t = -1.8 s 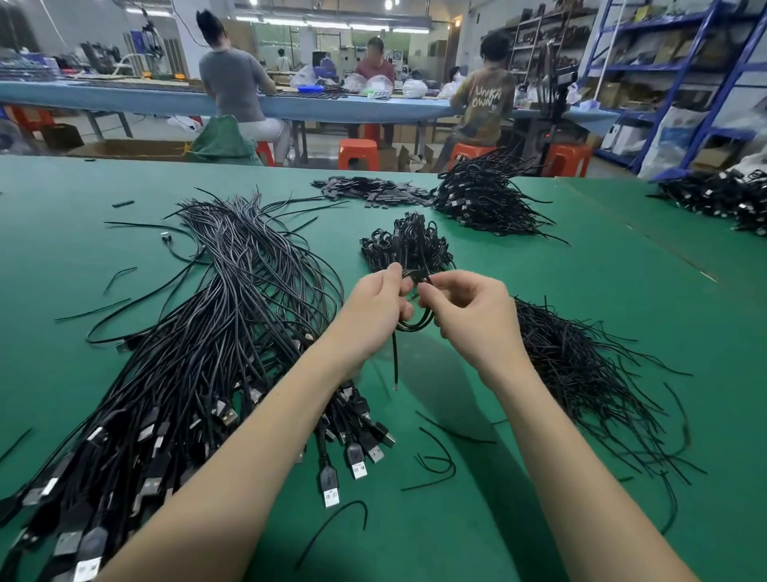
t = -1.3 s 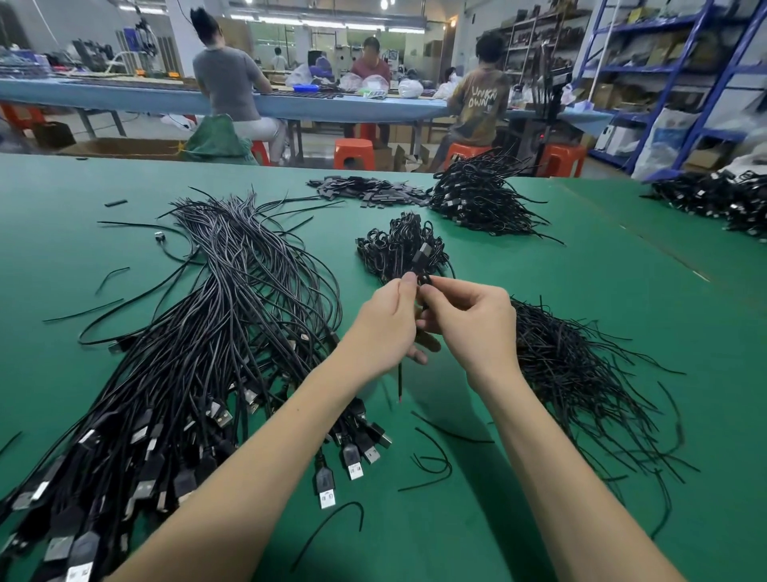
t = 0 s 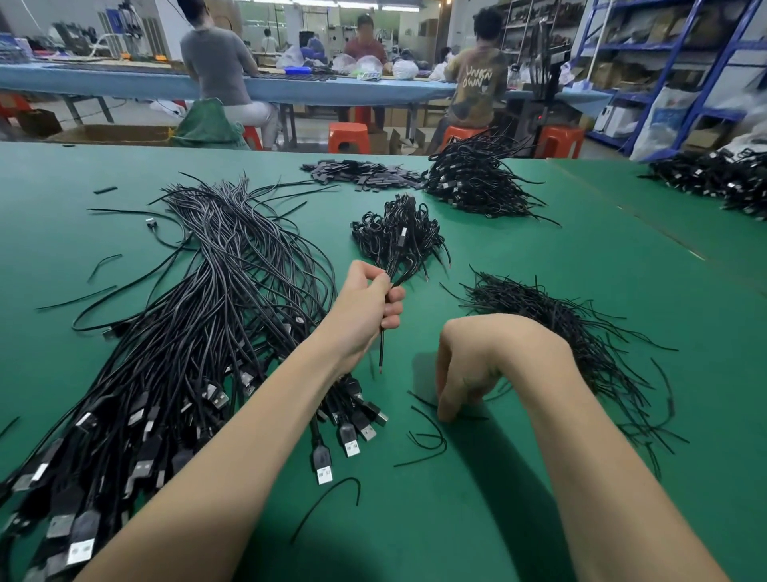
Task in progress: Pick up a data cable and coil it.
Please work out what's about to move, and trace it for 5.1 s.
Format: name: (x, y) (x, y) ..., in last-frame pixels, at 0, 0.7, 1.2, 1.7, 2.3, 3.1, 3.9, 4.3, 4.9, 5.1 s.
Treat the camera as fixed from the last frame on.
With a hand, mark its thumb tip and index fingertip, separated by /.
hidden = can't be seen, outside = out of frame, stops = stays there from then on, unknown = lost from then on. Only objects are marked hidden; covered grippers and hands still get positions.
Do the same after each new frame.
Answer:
black USB data cable: (392, 274) (405, 284) (407, 281) (395, 268) (430, 300) (394, 287) (395, 288) (393, 281) (388, 280) (394, 282)
black twist tie: (446, 413) (411, 286) (407, 287) (412, 283) (428, 285) (414, 273) (406, 275) (404, 267) (401, 271) (408, 274)
left hand: (382, 281)/(380, 278) (397, 280)/(397, 284) (402, 271)/(396, 287) (385, 265)/(387, 277) (431, 292)/(420, 300) (414, 282)/(416, 280) (401, 264)/(404, 276) (403, 267)/(389, 257) (397, 267)/(383, 262) (405, 271)/(390, 263)
right hand: (435, 420)/(444, 400) (416, 279)/(418, 284) (412, 286)/(411, 289) (420, 291)/(420, 285) (444, 287)/(427, 264) (421, 271)/(424, 263) (414, 273)/(413, 271) (410, 264)/(410, 263) (404, 280)/(405, 272) (412, 276)/(412, 283)

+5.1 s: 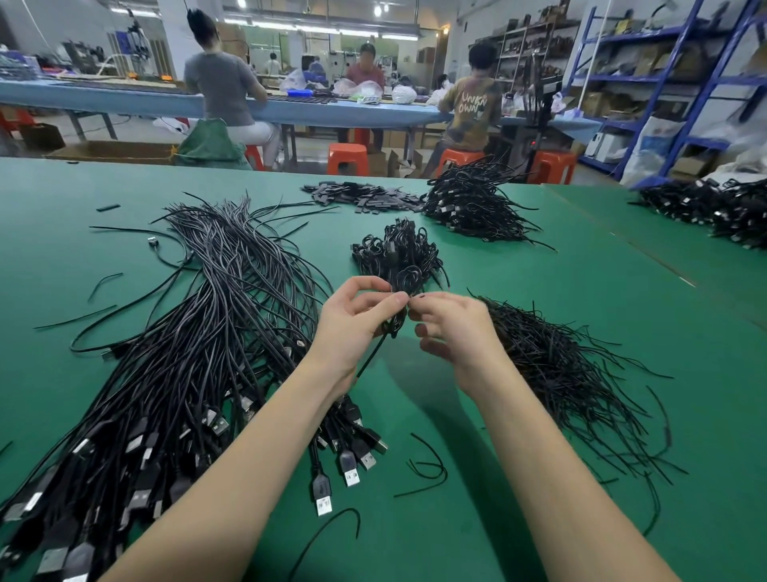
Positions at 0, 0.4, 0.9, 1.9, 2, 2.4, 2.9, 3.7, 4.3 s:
black USB data cable: (394, 307) (383, 304) (393, 307) (389, 311) (391, 307) (394, 305) (386, 288) (376, 254) (369, 255)
black twist tie: (409, 300) (399, 295) (409, 303) (403, 309) (407, 304) (409, 301) (393, 278) hidden hidden
left hand: (406, 297)/(391, 288) (392, 291)/(381, 287) (403, 297)/(391, 293) (403, 301)/(390, 300) (404, 300)/(391, 295) (404, 301)/(389, 291) (392, 270)/(382, 272) (371, 238)/(376, 236) (389, 284)/(397, 298)
right hand: (413, 301)/(412, 308) (406, 306)/(402, 292) (410, 305)/(410, 314) (408, 308)/(408, 320) (408, 308)/(409, 319) (414, 303)/(414, 314) (423, 293)/(411, 310) (413, 305)/(398, 330) (413, 311)/(400, 334)

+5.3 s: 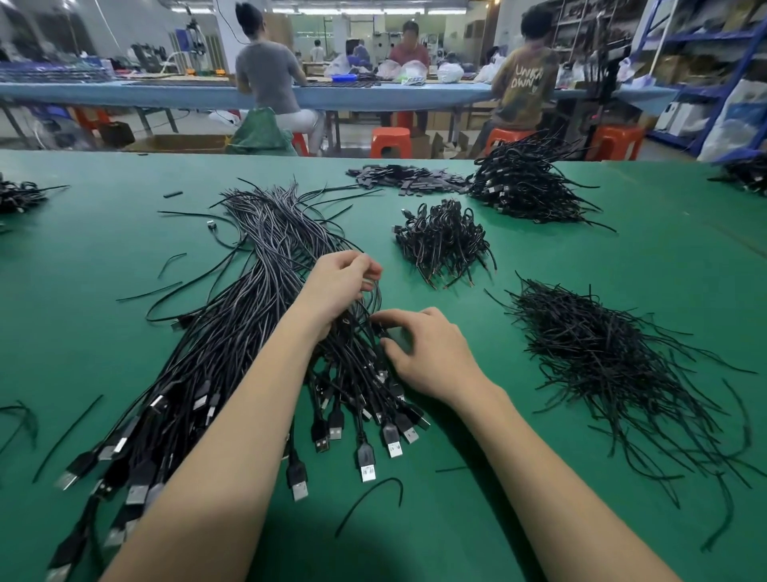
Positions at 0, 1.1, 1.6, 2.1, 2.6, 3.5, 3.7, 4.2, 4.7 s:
black USB data cable: (375, 326) (428, 252) (471, 307) (499, 287) (422, 284) (412, 260) (412, 279) (420, 279) (437, 285)
left hand: (365, 259)/(382, 271) (431, 199)/(439, 240) (392, 210)/(403, 226) (461, 259)/(496, 293) (424, 236)/(467, 254) (401, 219)/(448, 218) (416, 237)/(444, 261) (421, 250)/(451, 265) (424, 242)/(414, 259)
right hand: (382, 337)/(369, 311) (460, 338)/(425, 294) (468, 293)/(483, 330) (506, 251)/(499, 247) (463, 323)/(469, 307) (446, 328)/(444, 327) (456, 305)/(464, 313) (449, 264)/(441, 264) (445, 269)/(439, 268)

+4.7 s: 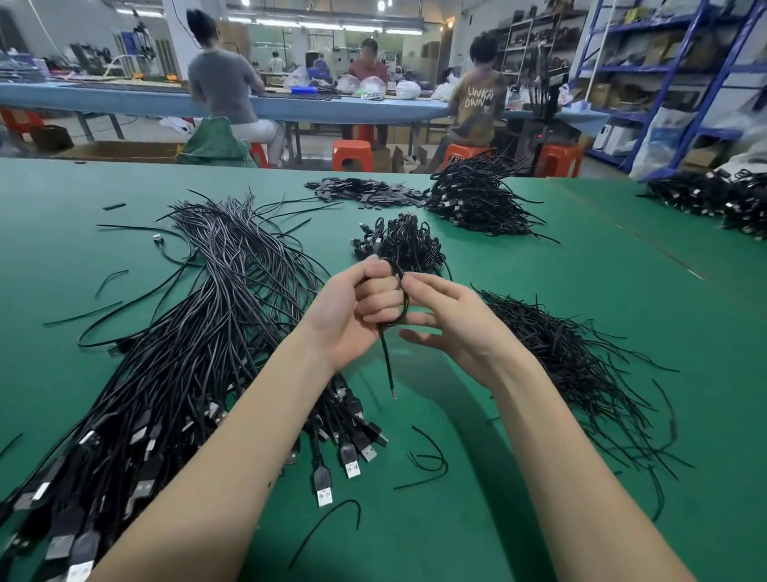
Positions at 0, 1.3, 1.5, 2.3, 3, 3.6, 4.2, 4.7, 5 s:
black USB data cable: (393, 300) (420, 290) (406, 295) (408, 296) (408, 302) (398, 311) (403, 309) (400, 295) (417, 311)
black twist tie: hidden hidden hidden (481, 358) (479, 284) (402, 291) (412, 293) (418, 297) (429, 301)
left hand: (379, 258)/(369, 275) (409, 286)/(416, 292) (394, 293)/(402, 294) (396, 303)/(401, 302) (395, 308)/(400, 307) (398, 298)/(406, 300) (406, 280)/(406, 299) (400, 283)/(407, 289) (424, 300)/(422, 308)
right hand: (400, 284)/(395, 283) (446, 263)/(449, 284) (486, 350)/(480, 344) (481, 360)/(475, 356) (484, 287)/(483, 281) (409, 294)/(407, 286) (414, 299)/(418, 295) (422, 304)/(419, 306) (438, 303)/(429, 297)

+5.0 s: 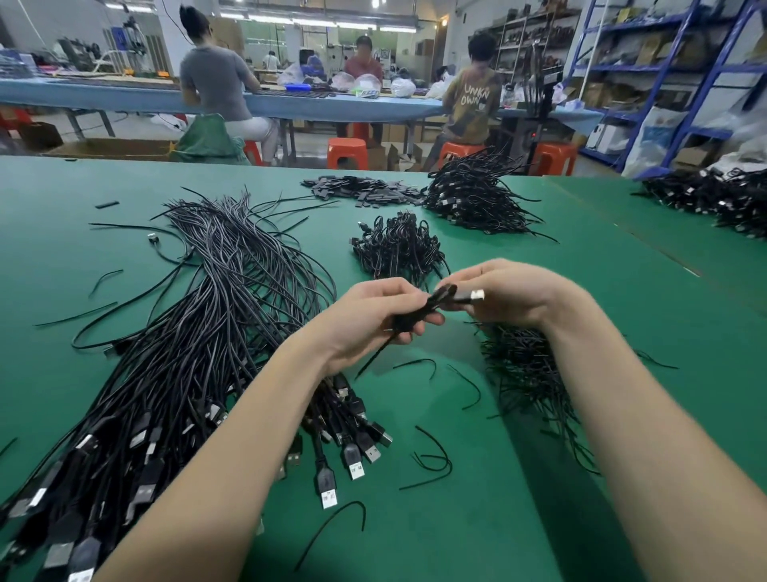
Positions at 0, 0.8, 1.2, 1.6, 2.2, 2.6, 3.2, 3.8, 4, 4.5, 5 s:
black USB data cable: (419, 311) (396, 295) (402, 294) (399, 293) (393, 293) (390, 296) (388, 302) (380, 305) (384, 308) (389, 301) (367, 257)
black twist tie: (431, 300) (418, 280) (424, 274) (412, 271) (408, 275) (406, 283) (405, 293) (397, 288) (401, 294) (405, 297) hidden
left hand: (426, 299)/(424, 308) (413, 290)/(419, 283) (419, 288)/(423, 281) (407, 271)/(404, 271) (406, 274)/(403, 274) (401, 281)/(401, 279) (401, 287)/(399, 287) (391, 288)/(391, 289) (395, 292)/(395, 292) (401, 288)/(396, 288) (359, 258)/(357, 250)
right hand: (440, 302)/(431, 297) (419, 287)/(425, 287) (429, 276)/(426, 283) (416, 274)/(413, 285) (413, 279)/(414, 288) (408, 294)/(407, 283) (404, 305)/(408, 298) (399, 301)/(402, 290) (414, 306)/(406, 295) (404, 300)/(409, 310) (413, 308)/(406, 336)

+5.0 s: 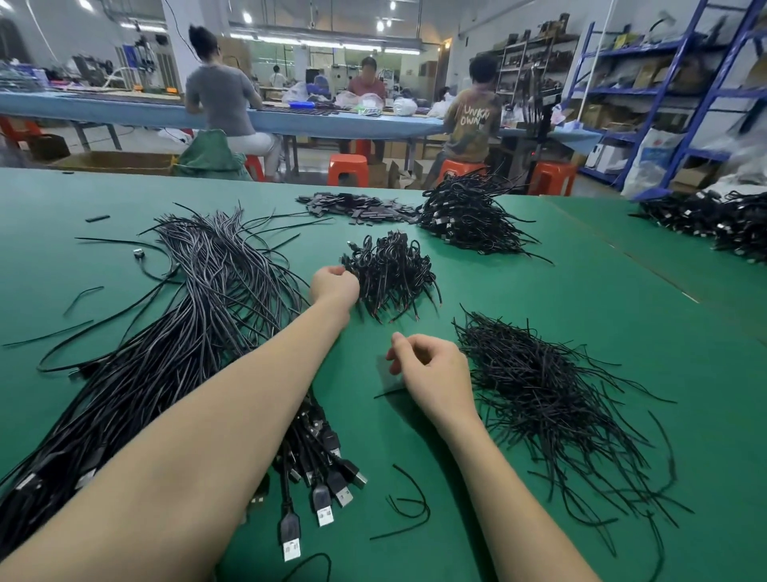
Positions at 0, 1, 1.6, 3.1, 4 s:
black USB data cable: (355, 276) (338, 279) stops
black USB data cable: hidden hidden (338, 380) (426, 342) (348, 300)
left hand: (346, 277)/(345, 268) (352, 309)/(362, 327) (348, 307)/(356, 340) (403, 300)/(436, 340) (333, 253)/(385, 256)
right hand: (397, 333)/(389, 362) (394, 323)/(375, 334) (330, 393)/(341, 400) (444, 275)/(434, 268) (386, 371)/(388, 371)

